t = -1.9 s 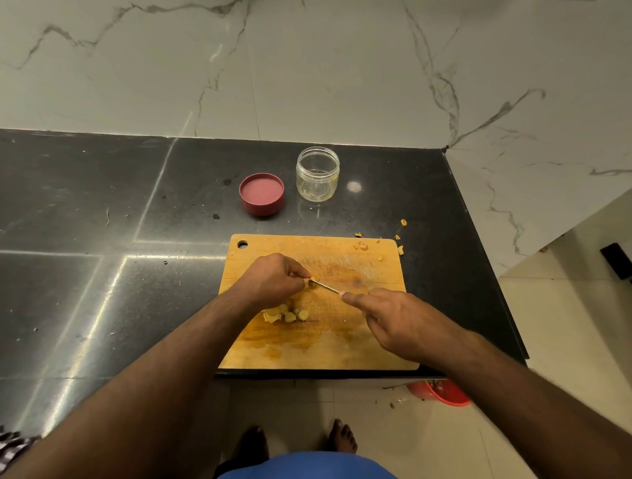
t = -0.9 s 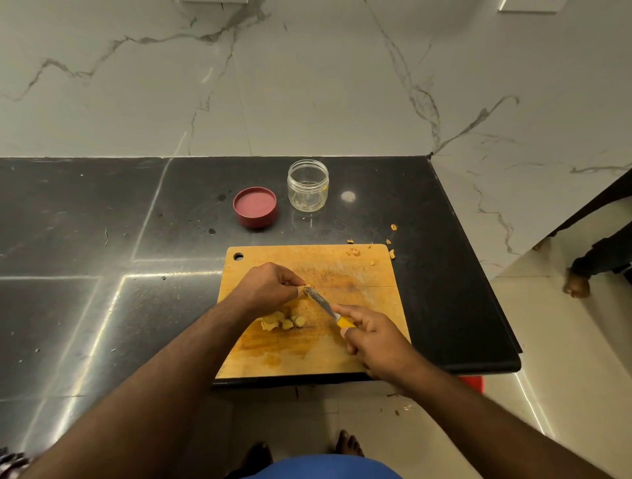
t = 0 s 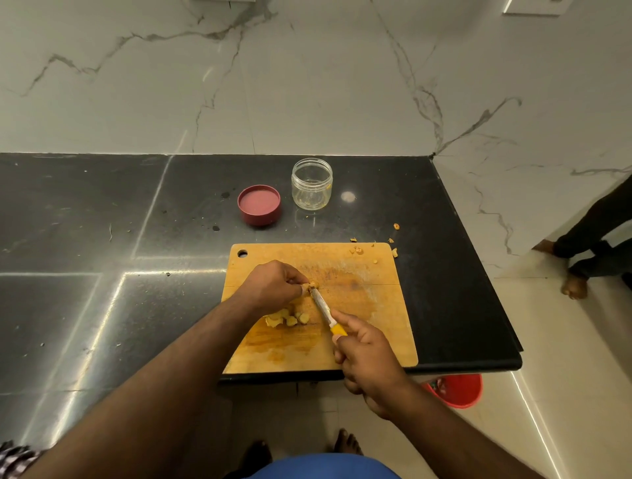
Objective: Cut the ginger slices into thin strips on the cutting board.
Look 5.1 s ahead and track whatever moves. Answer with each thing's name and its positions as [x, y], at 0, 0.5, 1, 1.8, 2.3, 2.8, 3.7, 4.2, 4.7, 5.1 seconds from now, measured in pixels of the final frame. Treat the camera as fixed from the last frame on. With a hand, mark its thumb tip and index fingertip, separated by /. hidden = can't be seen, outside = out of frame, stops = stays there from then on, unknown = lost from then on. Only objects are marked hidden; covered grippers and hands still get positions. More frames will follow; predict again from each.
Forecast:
yellow-handled knife: [329, 318] [347, 307] [357, 301] [360, 310] [339, 300] [325, 295] [322, 289] [357, 313] [328, 297] [323, 293]
left hand: [301, 284]/[306, 278] [302, 284]/[306, 278] [307, 285]/[305, 279] [312, 284]/[315, 274] stops
right hand: [338, 336]/[331, 307] [353, 323]/[344, 298] [362, 317]/[356, 286] [363, 326]/[357, 295] [346, 326]/[341, 290] [336, 337]/[327, 293] [336, 322]/[326, 283] [362, 334]/[357, 295] [338, 330]/[330, 293] [337, 329]/[324, 288]

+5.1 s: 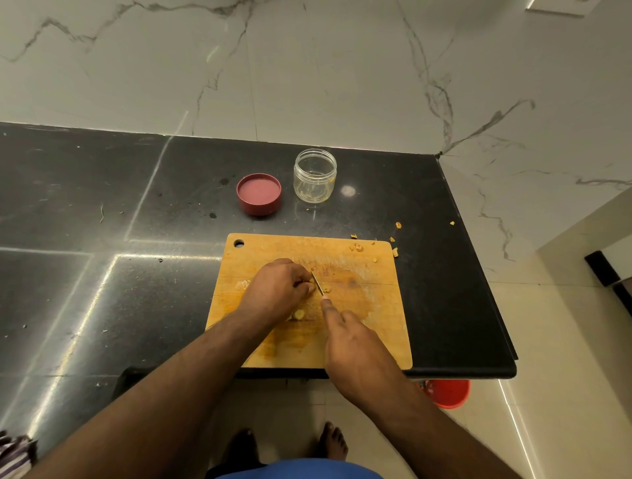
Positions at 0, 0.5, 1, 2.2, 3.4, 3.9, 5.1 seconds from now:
yellow-handled knife: [321, 290] [329, 310] [326, 292] [324, 304] [340, 303] [329, 295] [316, 292]
right hand: [333, 328]/[322, 285] [340, 348]/[334, 305] [334, 328]/[329, 287] [337, 345]/[328, 298] [348, 332]/[342, 292] [336, 327]/[332, 287] [328, 329]/[319, 289]

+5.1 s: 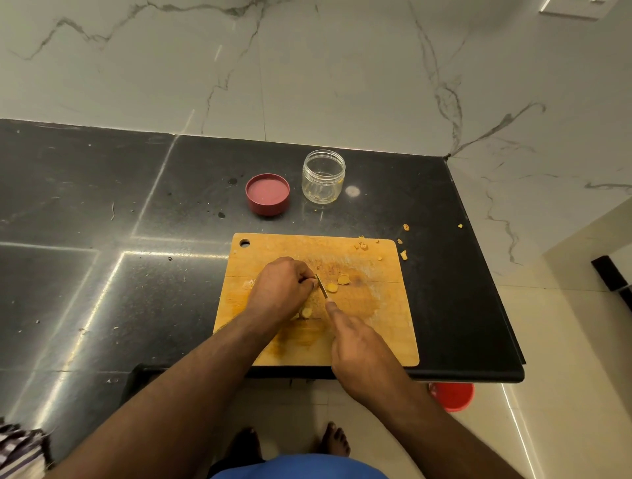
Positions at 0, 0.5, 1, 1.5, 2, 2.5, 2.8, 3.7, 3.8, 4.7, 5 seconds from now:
yellow-handled knife: [325, 293] [352, 308] [345, 303] [326, 296] [326, 304] [334, 299] [322, 295] [336, 299] [331, 299] [321, 299] [337, 304]
right hand: [336, 330]/[328, 290] [356, 329]/[351, 293] [353, 326]/[347, 293] [336, 333]/[328, 293] [337, 346]/[328, 304] [341, 330]/[335, 292] [333, 327]/[325, 290] [342, 326]/[338, 291] [338, 325]/[334, 289] [333, 336]/[324, 299] [345, 332]/[340, 297]

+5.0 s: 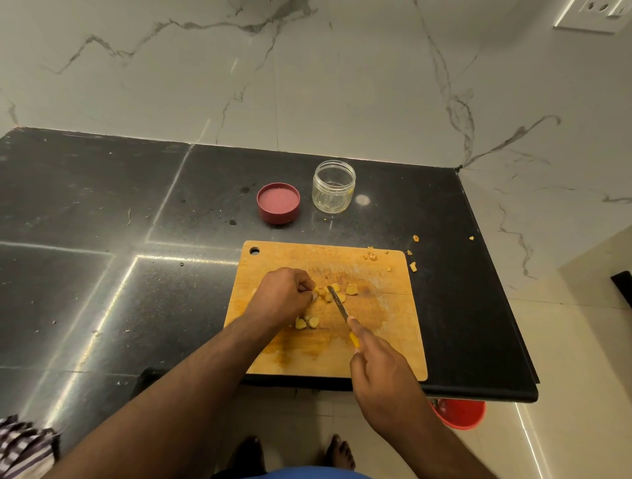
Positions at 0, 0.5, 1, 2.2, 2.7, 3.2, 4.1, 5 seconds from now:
yellow-handled knife: [345, 315] [343, 312] [326, 304] [346, 314] [347, 315] [342, 316] [381, 318] [337, 333]
pile of ginger slices: [307, 322] [307, 322] [307, 322] [307, 322] [307, 322] [307, 322] [337, 292] [268, 305]
left hand: [313, 291]/[314, 284] [313, 290]/[314, 283] [311, 288]/[315, 288] [309, 288]/[311, 277] [308, 285]/[311, 277] [307, 286]/[309, 279] [342, 295]/[343, 276] [272, 300]/[270, 299]
right hand: [352, 344]/[348, 307] [349, 341]/[344, 303] [333, 340]/[328, 301] [356, 339]/[351, 302] [354, 338]/[347, 305] [352, 336]/[344, 303] [385, 336]/[381, 305] [344, 349]/[335, 315]

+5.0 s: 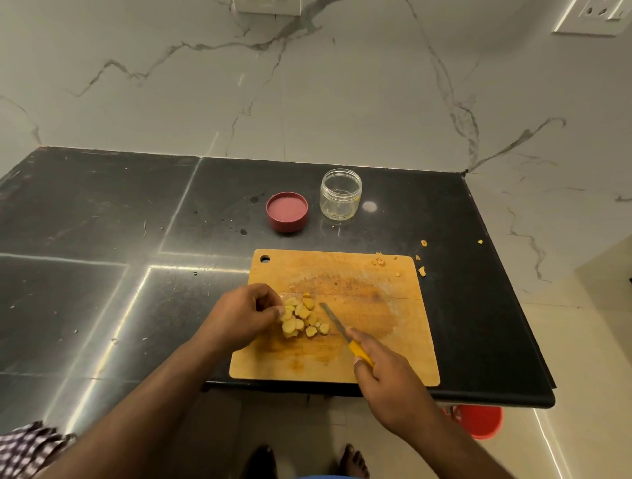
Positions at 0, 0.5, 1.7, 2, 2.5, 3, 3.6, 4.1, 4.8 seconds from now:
yellow-handled knife: [348, 338] [345, 321] [395, 339] [384, 337] [362, 318] [375, 327] [363, 317] [374, 319] [363, 326]
small stack of ginger slices: [282, 312] [276, 311] [344, 305] [348, 307] stops
left hand: [283, 306]/[281, 306] [280, 319]/[280, 311] [343, 304]/[347, 289] [347, 305]/[347, 291] [344, 304]/[346, 303] [344, 304]/[345, 300] [345, 305]/[345, 301] [345, 305]/[344, 296] [344, 300]/[342, 302]
right hand: [355, 353]/[345, 320] [347, 336]/[339, 306] [402, 361]/[392, 326] [394, 356]/[384, 322] [372, 347]/[365, 311] [387, 358]/[379, 320] [371, 345]/[364, 309] [380, 342]/[375, 308] [374, 358]/[366, 318]

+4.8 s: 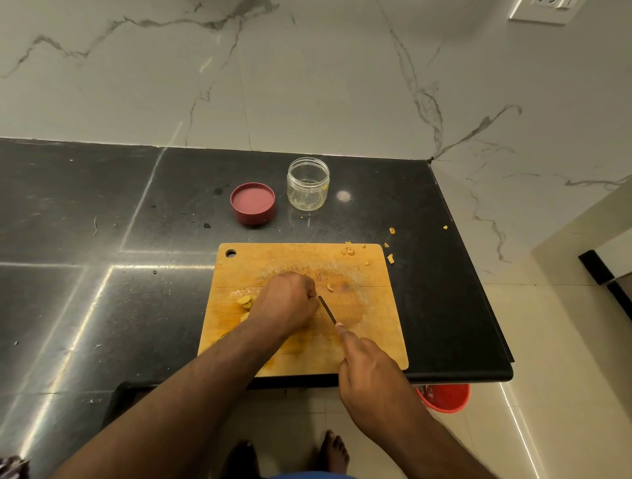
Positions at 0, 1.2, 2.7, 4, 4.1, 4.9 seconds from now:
yellow-handled knife: [332, 317] [331, 323] [328, 314] [324, 316] [327, 321] [350, 318]
left hand: [313, 292]/[312, 293] [310, 295]/[312, 296] [305, 298]/[310, 301] [305, 299]/[306, 291] [307, 299]/[307, 291] [294, 284]/[320, 276]
right hand: [343, 348]/[335, 309] [341, 358]/[335, 315] [337, 343]/[330, 304] [337, 348]/[327, 312] [339, 356]/[331, 319] [365, 345]/[348, 313]

